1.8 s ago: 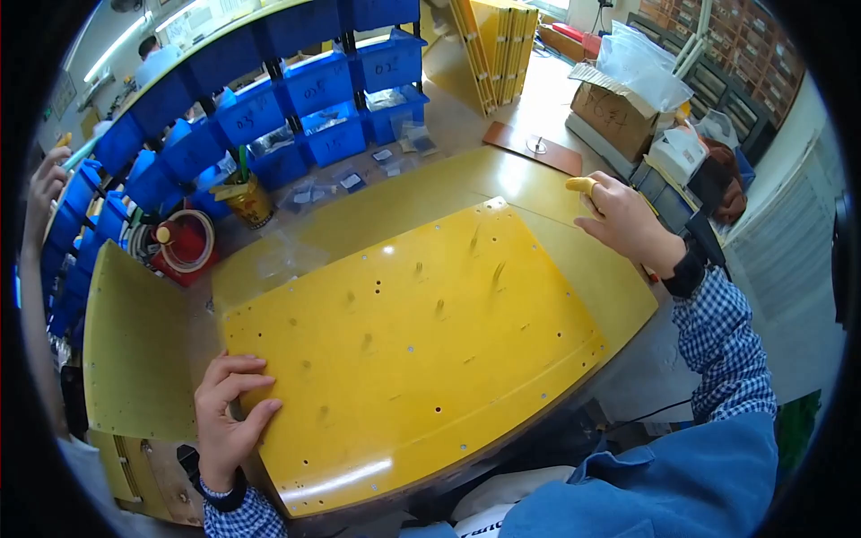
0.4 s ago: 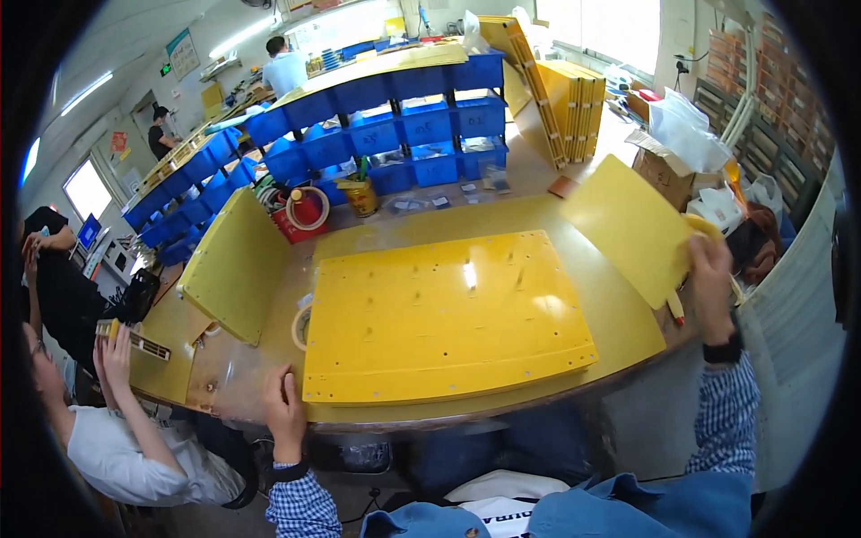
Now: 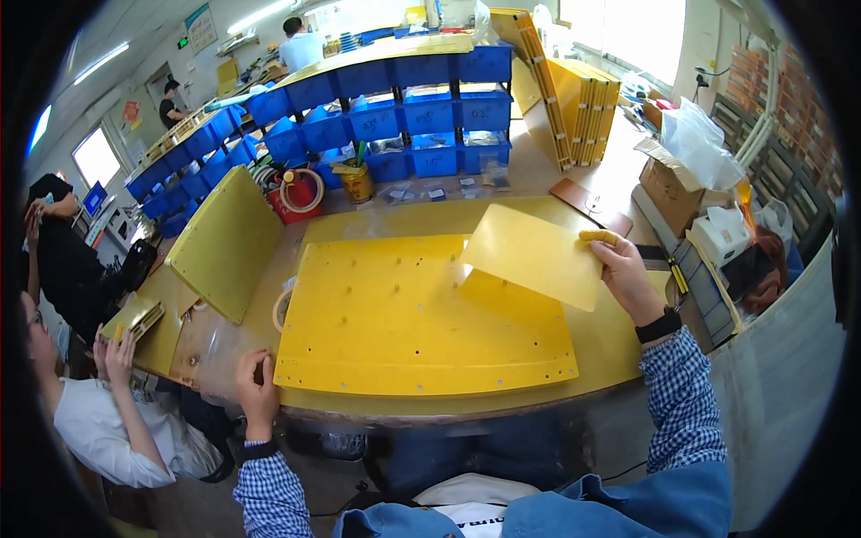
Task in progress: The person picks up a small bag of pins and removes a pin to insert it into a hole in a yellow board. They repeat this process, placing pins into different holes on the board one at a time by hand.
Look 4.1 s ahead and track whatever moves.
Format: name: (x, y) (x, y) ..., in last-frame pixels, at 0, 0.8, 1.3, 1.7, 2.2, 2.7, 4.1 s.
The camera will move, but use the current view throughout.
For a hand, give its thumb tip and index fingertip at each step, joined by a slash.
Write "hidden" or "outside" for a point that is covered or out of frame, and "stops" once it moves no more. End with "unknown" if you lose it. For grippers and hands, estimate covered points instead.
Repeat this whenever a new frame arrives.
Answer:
small thin yellow sheet: (534, 256) (537, 264) (550, 264) (548, 263) (543, 268) (538, 272) (522, 273)
left hand: (266, 359)/(266, 356) (245, 359)/(247, 356) (491, 407)/(555, 391) (457, 463)/(491, 462) (482, 472)/(519, 463) (495, 463)/(537, 451) (511, 474)/(556, 473)

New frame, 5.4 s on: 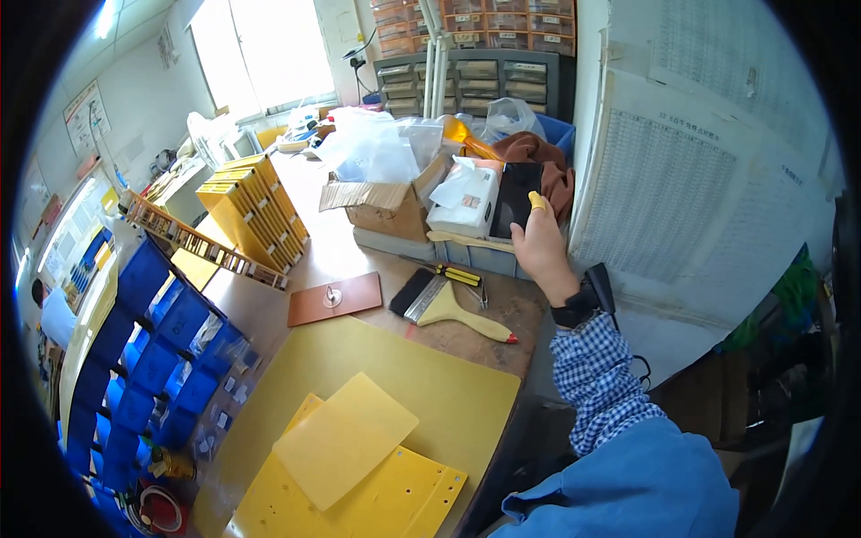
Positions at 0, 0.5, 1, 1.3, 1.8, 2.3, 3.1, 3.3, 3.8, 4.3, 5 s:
small thin yellow sheet: (346, 440) (346, 440) (346, 440) (346, 440) (340, 436) (311, 444) (308, 463) (303, 467) (295, 473) (287, 470) (282, 469)
right hand: (514, 225)/(535, 204) (521, 227)/(535, 202) (393, 358)/(384, 346) (334, 410)/(324, 405) (332, 416)/(316, 414) (344, 413)/(332, 410) (337, 391)/(328, 386) (335, 391)/(324, 389) (336, 392)/(326, 388) (339, 391)/(326, 388) (340, 384)/(330, 382)

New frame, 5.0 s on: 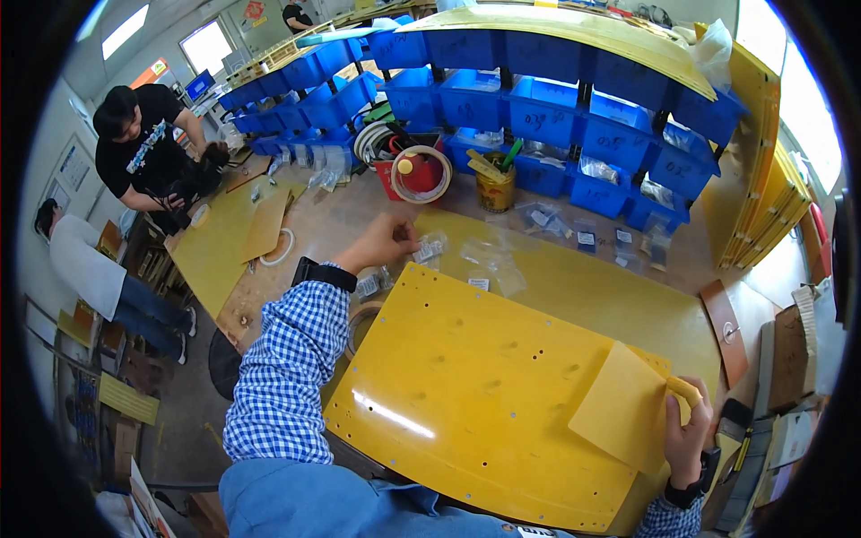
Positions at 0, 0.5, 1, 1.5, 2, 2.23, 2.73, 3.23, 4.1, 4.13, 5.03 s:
small thin yellow sheet: (622, 406) (621, 401) (619, 424) (597, 464) stops
small clear labeled bag of pins: (430, 247) (435, 242) (417, 242) (328, 322) (441, 481) (494, 515) (503, 519) (499, 516) (491, 516) (492, 517) (521, 504)
left hand: (416, 250)/(411, 244) (422, 245)/(418, 230) (419, 242)/(408, 235) (345, 334)/(345, 311) (439, 463)/(440, 457) (493, 496)/(487, 489) (496, 492)/(490, 489) (498, 496)/(494, 489) (496, 487)/(508, 473) (497, 488)/(509, 474) (527, 482)/(537, 469)
right hand: (674, 398)/(675, 387) (677, 396)/(677, 387) (680, 396)/(682, 384) (699, 392)/(701, 377) (576, 459)/(575, 441) (539, 481)/(530, 467) (539, 487)/(526, 475) (537, 485)/(527, 473) (531, 491)/(515, 492) (529, 493)/(515, 492) (544, 483)/(535, 475)

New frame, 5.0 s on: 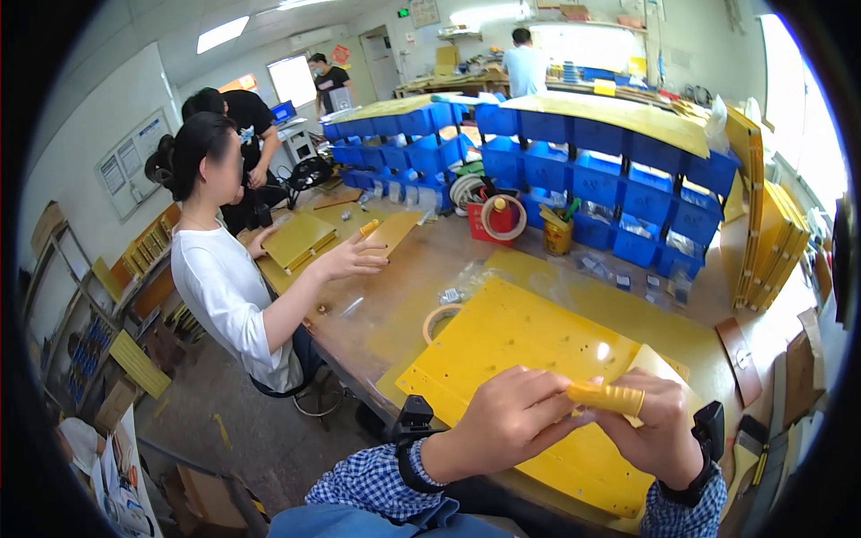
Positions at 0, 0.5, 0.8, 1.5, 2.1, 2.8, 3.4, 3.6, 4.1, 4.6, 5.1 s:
small thin yellow sheet: (652, 373) (652, 373) (652, 373) (652, 373) (652, 373) (652, 373) (652, 373) (652, 373) (652, 373) (650, 392) (680, 401)
small clear labeled bag of pins: (581, 408) (583, 374) (576, 382) (570, 388) (534, 416) (481, 313) stops
bunch of thin metal pins: hidden hidden hidden hidden hidden (580, 362) (506, 344) (482, 337) (430, 322) (401, 339) (405, 334)
left hand: (578, 417)/(589, 387) (549, 381)/(561, 366) (548, 390)/(556, 378) (551, 401)/(554, 379) (526, 421)/(541, 412) (480, 307)/(481, 298) (567, 367)/(563, 367) (560, 369)/(557, 368) (421, 332)/(429, 328) (389, 335)/(394, 331) (401, 341)/(407, 336)
right hand: (593, 409)/(588, 391) (607, 380)/(605, 348) (599, 390)/(595, 362) (592, 390)/(586, 374) (583, 423)/(571, 400) (623, 368)/(606, 354) (597, 369)/(597, 360) (590, 376)/(590, 360) (675, 424)/(688, 377) (679, 464)/(688, 425) unknown

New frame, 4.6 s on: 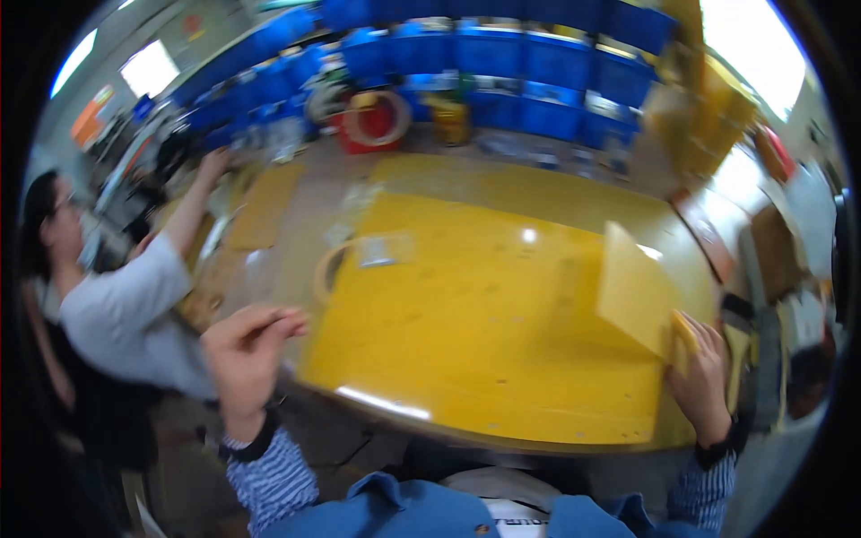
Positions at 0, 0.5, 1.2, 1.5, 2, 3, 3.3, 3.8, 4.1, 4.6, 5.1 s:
small thin yellow sheet: (638, 296) (671, 299) (704, 302) (704, 302) (704, 302) (704, 302) (704, 302) (704, 302) (704, 302) hidden hidden
bunch of thin metal pins: (303, 320) (304, 313) (493, 442) (489, 433) (489, 441) (345, 173) (405, 195) stops
small pinch of thin metal pins: hidden hidden hidden hidden hidden (475, 342) (622, 300) (455, 342) (423, 361) (406, 361) (414, 358)
left hand: (286, 321)/(291, 313) (302, 324)/(308, 314) (467, 446)/(476, 434) (472, 440)/(485, 425) (478, 442)/(486, 433) (324, 182)/(331, 172) (385, 203)/(396, 197) (391, 215)/(400, 209) (393, 212)/(402, 206) stops

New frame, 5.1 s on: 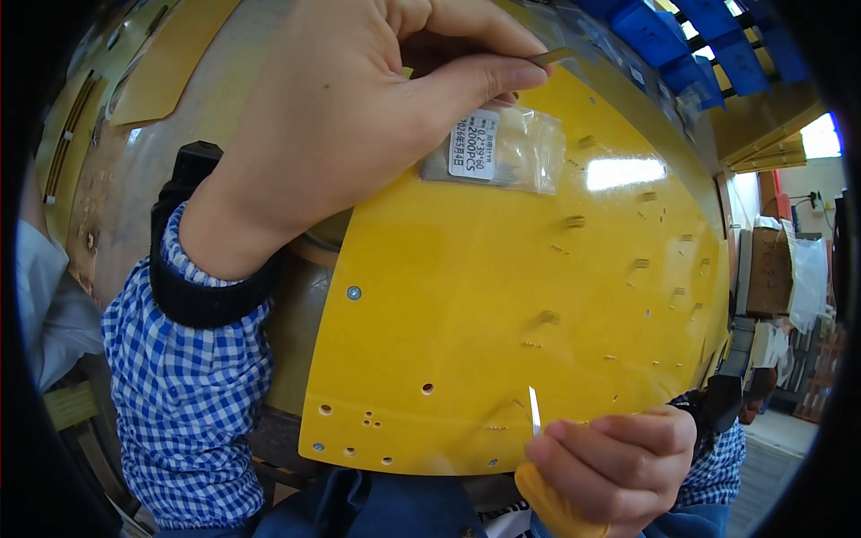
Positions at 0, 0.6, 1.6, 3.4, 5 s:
small pinch of thin metal pins: (534, 410) (517, 422) (516, 423) (524, 415) (531, 437)
left hand: (498, 75)/(523, 61) (502, 75)/(522, 64) (536, 85)/(551, 68) (534, 86)/(547, 66) (530, 95)/(546, 72)
right hand: (551, 485)/(547, 474) (550, 499)/(540, 481) (549, 494)/(540, 481) (546, 496)/(546, 477) (558, 469)/(553, 480)

